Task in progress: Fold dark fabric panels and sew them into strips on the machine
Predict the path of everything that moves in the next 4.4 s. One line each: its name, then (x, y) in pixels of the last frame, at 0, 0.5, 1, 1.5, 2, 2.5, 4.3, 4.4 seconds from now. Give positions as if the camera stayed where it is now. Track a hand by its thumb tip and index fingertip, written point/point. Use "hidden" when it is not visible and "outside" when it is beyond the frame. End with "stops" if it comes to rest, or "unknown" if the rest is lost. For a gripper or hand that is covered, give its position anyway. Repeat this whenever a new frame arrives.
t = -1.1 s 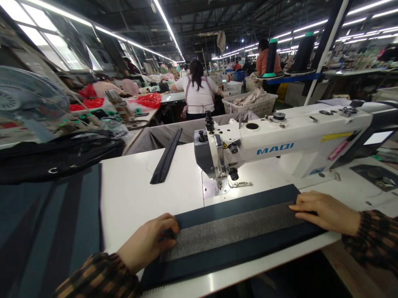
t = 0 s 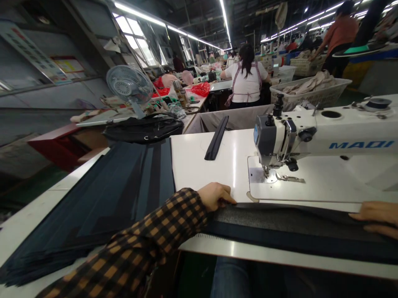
dark fabric panel with grey strip: (292, 227) (293, 227) (269, 252) (282, 237) (284, 234) (275, 240) (279, 229) (278, 227)
left hand: (223, 206)/(237, 206) (223, 211)/(234, 203) (267, 217)/(267, 208) (277, 221)/(282, 212) (278, 222)/(281, 212) (256, 210)/(254, 196) (267, 196)/(267, 183) (267, 193)/(267, 181)

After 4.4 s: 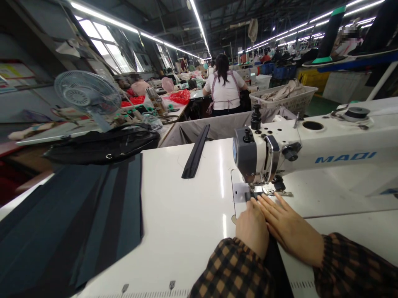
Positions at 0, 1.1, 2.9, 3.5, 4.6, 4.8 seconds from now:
dark fabric panel with grey strip: (276, 267) (280, 273) (292, 297) (286, 273) (275, 264) (276, 267)
left hand: (259, 219)/(257, 202) (260, 228)/(259, 211) (267, 241)/(261, 222) (261, 246)/(260, 220) (260, 228)/(262, 207) (261, 228)/(263, 208)
right hand: (267, 224)/(254, 206) (270, 231)/(259, 212) outside/(306, 297) (281, 245)/(264, 222) (271, 218)/(265, 198) (270, 221)/(258, 203)

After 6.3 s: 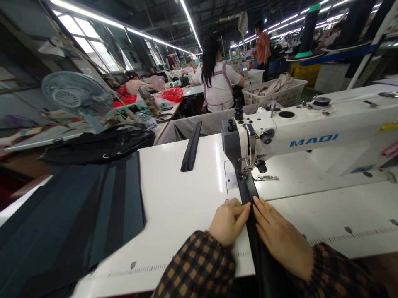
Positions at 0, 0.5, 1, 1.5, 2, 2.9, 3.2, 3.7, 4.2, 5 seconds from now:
dark fabric panel with grey strip: (256, 236) (249, 211) (248, 198) (244, 181) (242, 177) (243, 176) (243, 176) (246, 182) stops
left hand: (250, 208)/(253, 213) (244, 210)/(250, 194) (243, 205)/(250, 190) (244, 202)/(248, 186) (244, 202)/(246, 188) (246, 198)/(250, 186) (246, 201)/(250, 186) (244, 215)/(250, 195) (250, 218)/(253, 216) (251, 201)/(251, 186)
right hand: (258, 225)/(250, 207) (254, 221)/(249, 202) (258, 214)/(246, 195) (258, 209)/(245, 190) (258, 208)/(245, 190) (258, 211)/(244, 195) (256, 218)/(245, 194) (264, 215)/(252, 204) (263, 216)/(258, 215) (263, 214)/(253, 212)

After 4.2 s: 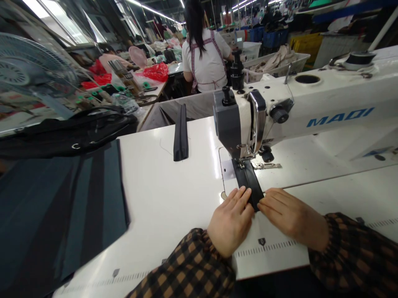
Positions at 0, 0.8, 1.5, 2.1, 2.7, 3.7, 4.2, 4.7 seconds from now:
dark fabric panel with grey strip: (247, 176) (247, 175) (244, 167) (245, 171) (245, 170) (214, 106) (205, 132) (195, 132)
dark fabric panel with grey strip: (95, 193) (95, 193) (95, 193) (95, 193) (95, 193) (95, 193) (95, 193) (86, 212)
left hand: (250, 214)/(254, 211) (251, 194)/(250, 177) (240, 184)/(246, 178) (243, 187)/(247, 178) (245, 189)/(246, 186) (228, 174)/(238, 169) (209, 168)/(210, 157) (87, 265)/(97, 261)
right hand: (266, 213)/(259, 210) (266, 210)/(253, 207) (254, 185)/(247, 186) (257, 183)/(249, 184) (257, 183)/(246, 181) (254, 182)/(247, 183) (258, 194)/(247, 190) (262, 212)/(249, 205)

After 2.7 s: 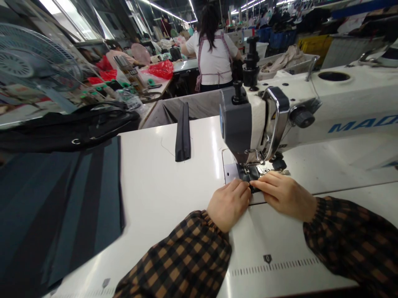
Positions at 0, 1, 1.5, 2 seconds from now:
dark fabric panel with grey strip: (251, 176) (220, 105) (209, 132) (198, 132)
dark fabric panel with grey strip: (93, 195) (93, 195) (93, 195) (81, 211)
left hand: (251, 197)/(251, 193) (233, 179)/(244, 174) (212, 171)/(214, 159) (75, 273)/(86, 269)
right hand: (264, 191)/(252, 188) (261, 189)/(253, 190) (264, 202)/(252, 197) (267, 223)/(254, 214)

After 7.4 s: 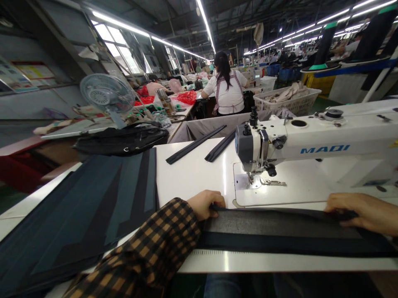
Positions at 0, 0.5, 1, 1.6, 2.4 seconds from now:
dark fabric panel with grey strip: (286, 229) (279, 232) (260, 258) (267, 246) (267, 246)
left hand: (215, 215)/(223, 213) (209, 231)/(223, 217) (244, 225)/(258, 217) (262, 226)/(269, 221) (264, 223)/(267, 218)

